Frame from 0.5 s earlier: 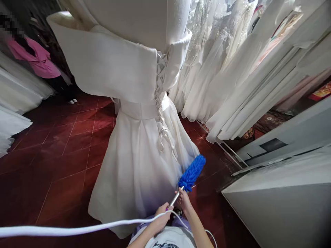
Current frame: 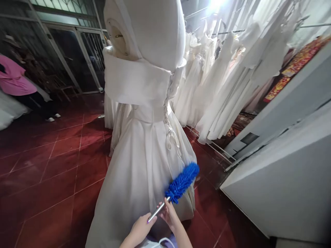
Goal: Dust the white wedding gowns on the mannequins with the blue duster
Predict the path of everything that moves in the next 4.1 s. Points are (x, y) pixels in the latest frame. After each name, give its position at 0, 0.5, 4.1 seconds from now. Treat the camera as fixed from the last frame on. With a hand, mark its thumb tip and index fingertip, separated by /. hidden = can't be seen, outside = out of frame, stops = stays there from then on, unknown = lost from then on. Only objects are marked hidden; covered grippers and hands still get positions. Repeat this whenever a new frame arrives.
blue microfiber duster: (178, 188) (193, 237) (97, 200)
right hand: (164, 198)/(164, 201) (173, 238)/(174, 244) unknown

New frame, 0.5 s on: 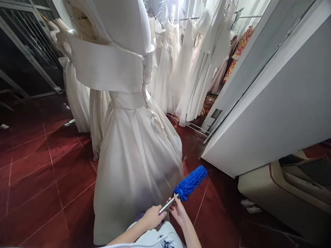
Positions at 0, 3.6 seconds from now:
blue microfiber duster: (186, 187) (98, 192)

